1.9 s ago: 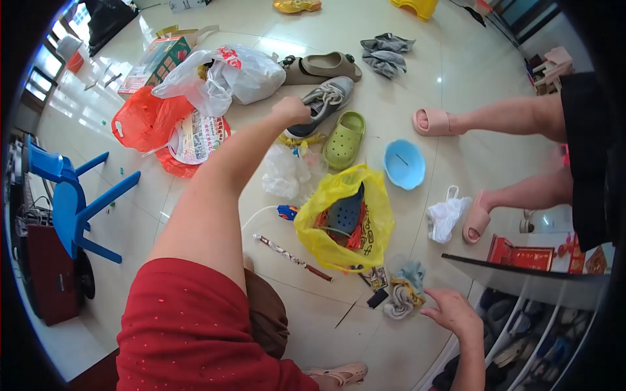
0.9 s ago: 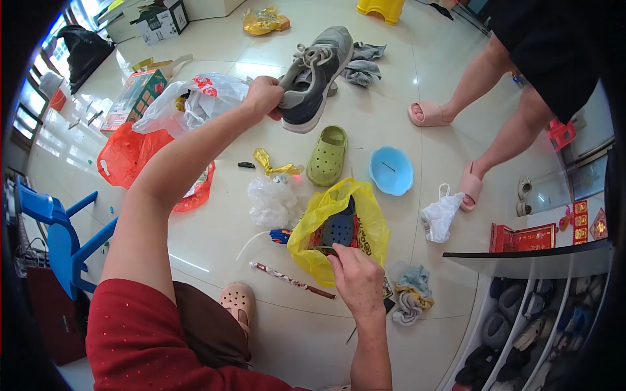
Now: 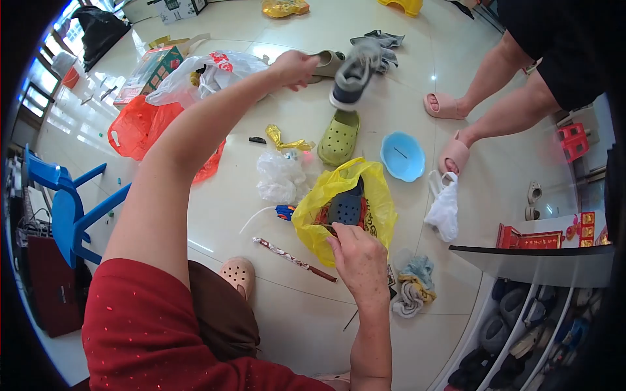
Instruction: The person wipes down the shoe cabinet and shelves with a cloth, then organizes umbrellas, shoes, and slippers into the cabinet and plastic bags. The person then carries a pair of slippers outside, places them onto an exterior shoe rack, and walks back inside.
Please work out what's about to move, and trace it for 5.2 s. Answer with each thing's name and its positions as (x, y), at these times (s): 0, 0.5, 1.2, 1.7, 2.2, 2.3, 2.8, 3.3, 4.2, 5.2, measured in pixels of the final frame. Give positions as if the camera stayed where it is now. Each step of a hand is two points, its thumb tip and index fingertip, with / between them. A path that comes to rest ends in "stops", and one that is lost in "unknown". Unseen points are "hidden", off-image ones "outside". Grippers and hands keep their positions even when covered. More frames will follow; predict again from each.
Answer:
gray and navy sneaker: (354, 74) (371, 88) (371, 88) (371, 88) (371, 88) (369, 83) (358, 93) (375, 120) (294, 93) (307, 153)
green clog: (338, 137) (338, 137) (338, 137) (338, 137) (338, 137) (338, 137) (338, 137) (338, 137) (338, 137) (374, 87)
taupe slipper with cartoon charm: (300, 65) (300, 65) (320, 64) (426, 246) (380, 293) stops
taupe slipper with cartoon charm: (328, 64) (328, 64) (327, 48) (469, 209) (411, 308) stops
left hand: (315, 63)/(311, 69) (281, 81)/(290, 69) (295, 72)/(297, 63) (403, 233)/(413, 230) (397, 122)/(394, 99) (390, 112)/(372, 90) (341, 98)/(340, 96) (376, 117)/(387, 100) (318, 133)/(328, 118) (363, 81)/(361, 70)
right hand: (334, 239)/(339, 227) (380, 282)/(393, 270) (367, 271)/(384, 254) (394, 279)/(407, 261) (376, 381)/(391, 366) (373, 384)/(389, 366) (374, 370)/(388, 347) (362, 361)/(378, 339) (369, 364)/(382, 346) outside/(375, 378)

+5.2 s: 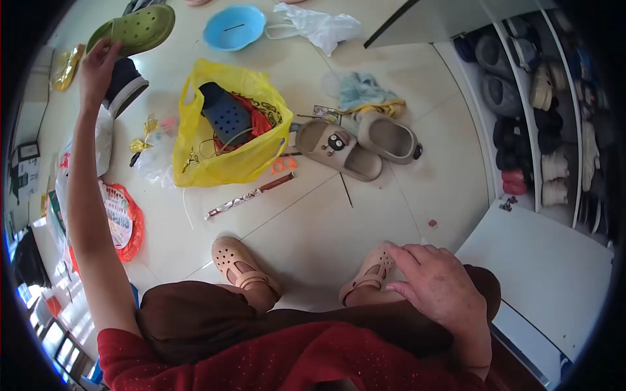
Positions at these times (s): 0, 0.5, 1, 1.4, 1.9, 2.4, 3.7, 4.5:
green clog: (133, 31) (141, 56) (143, 70) (149, 77) stops
taupe slipper with cartoon charm: (338, 150) (338, 150) (338, 150) (336, 143) (362, 156) (349, 165) (351, 169) (468, 199)
taupe slipper with cartoon charm: (388, 138) (388, 138) (399, 168) (346, 206) (346, 206) (414, 202) (373, 205) (496, 223)
left hand: (116, 44)/(112, 39) (130, 61)/(125, 55) (119, 71)/(115, 64) (144, 92)/(143, 84) (354, 179)/(380, 120) (323, 179)/(356, 144) (344, 199)/(328, 164) (165, 320)/(157, 296)
right hand: (394, 286)/(397, 251) (442, 173)/(441, 162) (396, 162)/(406, 155) (334, 167)/(342, 159) (373, 166)/(376, 154) (404, 186)/(407, 155) (368, 218)/(370, 169) (459, 256)/(453, 226)

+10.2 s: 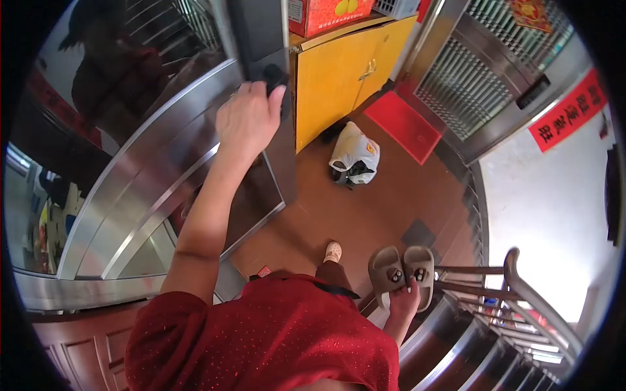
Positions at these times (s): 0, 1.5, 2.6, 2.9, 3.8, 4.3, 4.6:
taupe slipper with cartoon charm: (419, 277) (197, 77) hidden hidden hidden hidden hidden
taupe slipper with cartoon charm: (387, 276) (176, 83) hidden hidden hidden hidden hidden
stainless steel security door: (166, 156) (184, 310) (155, 165) (160, 138) (160, 138) (160, 138) hidden
left hand: (276, 92)/(259, 94) (267, 82)/(250, 99) (251, 76)/(240, 76) (328, 233)/(321, 232) (303, 378)/(307, 377) outside unknown
right hand: (415, 280)/(410, 274) (182, 67)/(178, 73) (327, 142)/(327, 147) (361, 183)/(359, 178) (203, 287)/(203, 285) (179, 333)/(179, 330) (176, 330)/(179, 326)

